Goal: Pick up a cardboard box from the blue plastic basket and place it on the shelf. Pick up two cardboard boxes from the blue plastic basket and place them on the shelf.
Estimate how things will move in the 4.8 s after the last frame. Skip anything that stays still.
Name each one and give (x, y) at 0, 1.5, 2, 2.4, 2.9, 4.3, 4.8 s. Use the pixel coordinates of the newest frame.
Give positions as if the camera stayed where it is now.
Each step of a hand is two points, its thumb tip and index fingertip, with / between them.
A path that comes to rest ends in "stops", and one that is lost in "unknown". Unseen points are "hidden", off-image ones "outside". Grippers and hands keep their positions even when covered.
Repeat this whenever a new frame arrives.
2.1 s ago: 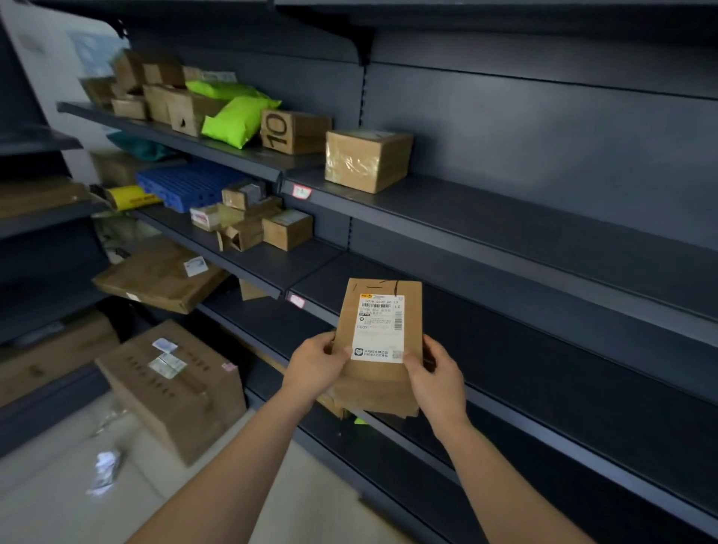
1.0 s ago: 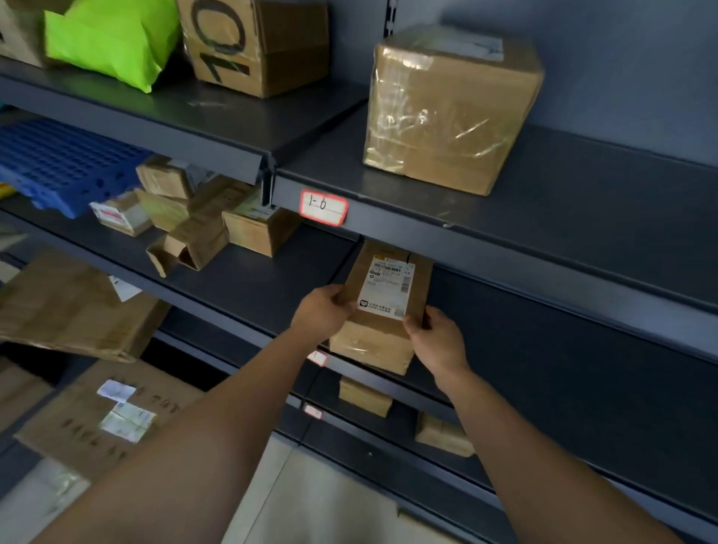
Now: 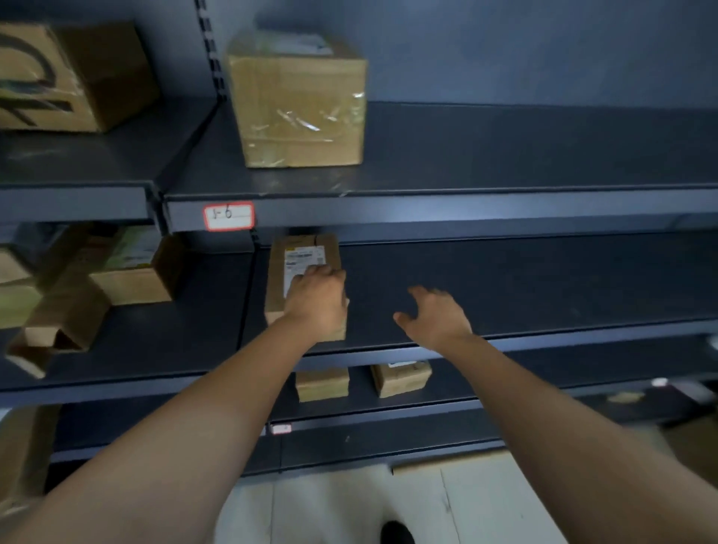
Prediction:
left hand: (346, 294)/(340, 273) outside outside outside outside outside outside
right hand: (395, 310)/(411, 284) outside outside outside outside outside outside

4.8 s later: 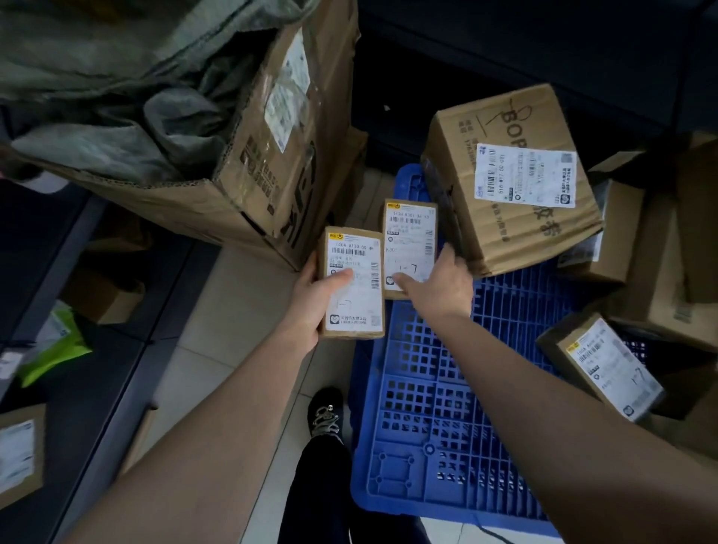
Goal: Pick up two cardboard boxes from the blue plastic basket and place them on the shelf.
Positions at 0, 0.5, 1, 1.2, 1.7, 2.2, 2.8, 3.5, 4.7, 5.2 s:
small flat cardboard box marked 1-7: (352, 283) (322, 296) outside hidden hidden hidden hidden hidden hidden hidden
small narrow cardboard box marked 1-7: (409, 247) (378, 263) (258, 360) outside hidden hidden hidden hidden hidden hidden
left hand: (354, 275)/(340, 251) (318, 289)/(308, 267) (110, 518)/(78, 456) unknown
right hand: (397, 273)/(439, 252) (388, 263)/(401, 255) (274, 397)/(278, 341) outside unknown

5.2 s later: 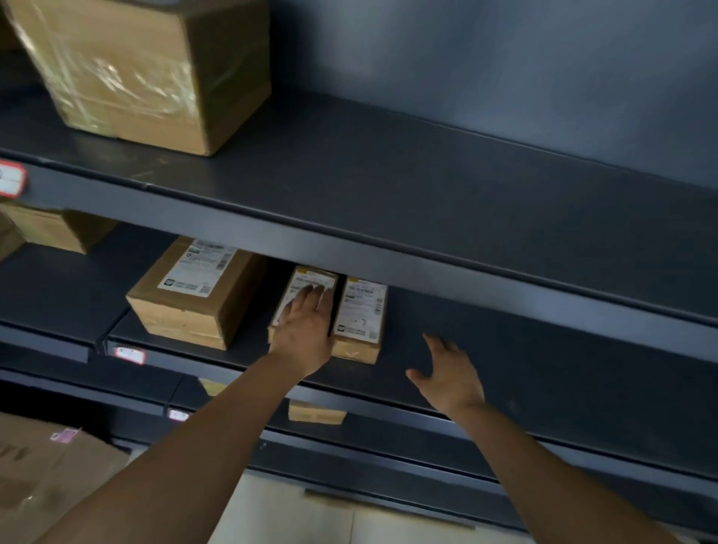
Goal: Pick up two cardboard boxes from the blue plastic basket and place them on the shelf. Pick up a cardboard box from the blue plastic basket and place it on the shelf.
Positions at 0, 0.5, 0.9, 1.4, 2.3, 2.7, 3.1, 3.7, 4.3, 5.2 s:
left hand: (337, 331)/(327, 280) (569, 456)/(568, 412) outside outside unknown
right hand: (407, 364)/(426, 326) outside/(708, 493) outside unknown

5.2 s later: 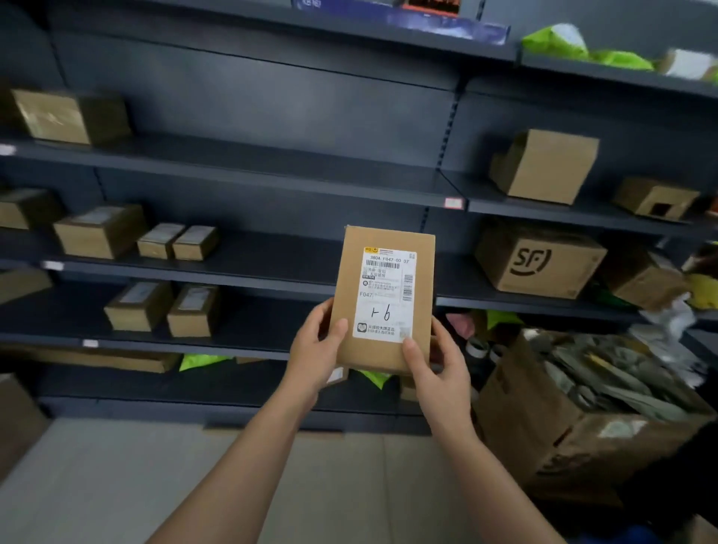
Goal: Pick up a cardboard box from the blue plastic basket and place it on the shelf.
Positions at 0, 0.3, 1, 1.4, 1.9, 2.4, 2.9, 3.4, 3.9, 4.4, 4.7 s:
cardboard box marked 1-6: (384, 298) (322, 247) (216, 149) (176, 125) (162, 128) (170, 134) (168, 131) (174, 131) (174, 131) hidden hidden
left hand: (342, 317)/(340, 295) (281, 257)/(273, 238) (179, 142)/(170, 135) (135, 103)/(130, 101) (119, 96)/(116, 103) (131, 101)/(128, 107) (144, 95)/(138, 81) (218, 127)/(222, 113) (310, 157)/(319, 143) (409, 208)/(419, 194) (476, 256)/(487, 244)
right hand: (405, 339)/(428, 312) (338, 270)/(357, 247) (235, 147)/(244, 136) (184, 109)/(198, 110) (160, 105)/(171, 106) (167, 110)/(179, 113) (186, 119)/(199, 105) (248, 137)/(263, 119) (336, 169)/(354, 148) (444, 231)/(472, 212) (521, 290)/(552, 276)

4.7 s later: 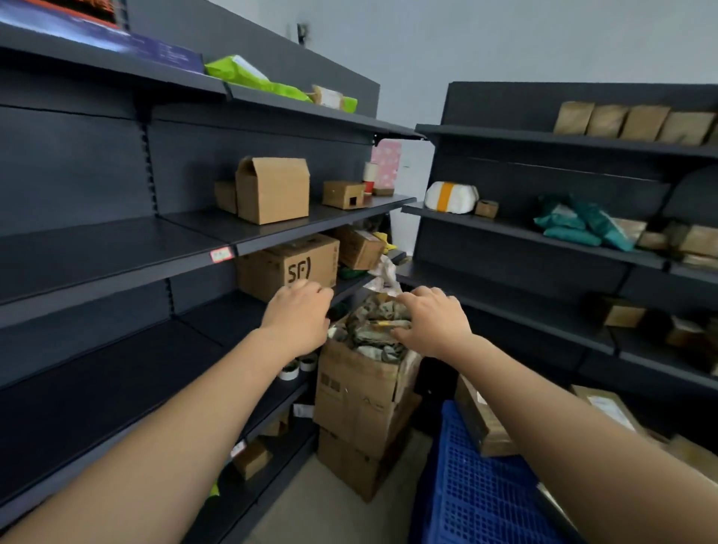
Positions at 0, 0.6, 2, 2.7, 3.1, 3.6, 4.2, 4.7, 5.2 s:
cardboard box with BOPP print and slanted label: (485, 417) (485, 417) (493, 399) (494, 385) (477, 343) (383, 301) (122, 250) outside outside
left hand: (332, 314)/(330, 295) (453, 338)/(453, 328) (483, 407)/(476, 406) (475, 391)/(469, 387) (457, 363)/(449, 354) (357, 334)/(339, 323) (66, 295)/(31, 257) outside outside
right hand: (390, 325)/(396, 298) (508, 352)/(515, 333) (519, 412)/(523, 408) (518, 403)/(525, 402) (505, 363)/(508, 355) (413, 320)/(409, 302) (176, 262)/(182, 232) outside outside

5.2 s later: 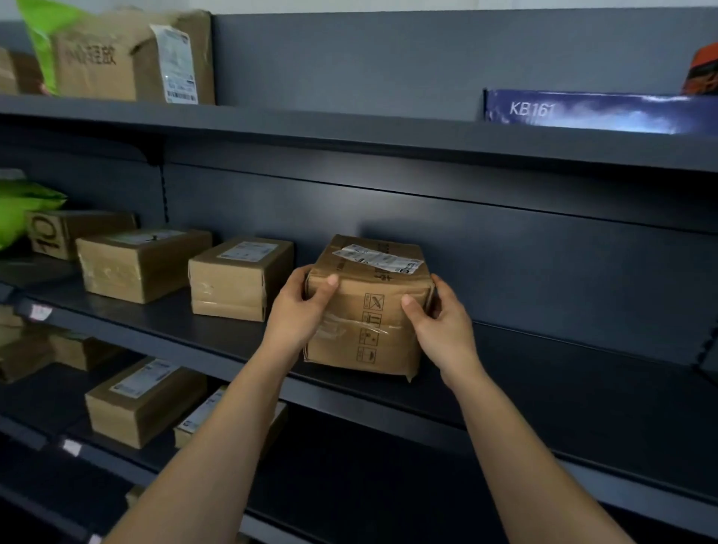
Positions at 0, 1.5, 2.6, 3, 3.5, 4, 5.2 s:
cardboard box with BOPP print and slanted label: (368, 304) (323, 315) hidden hidden hidden hidden hidden
left hand: (335, 271)/(323, 263) (505, 500)/(503, 417) unknown
right hand: (404, 293)/(427, 268) outside unknown

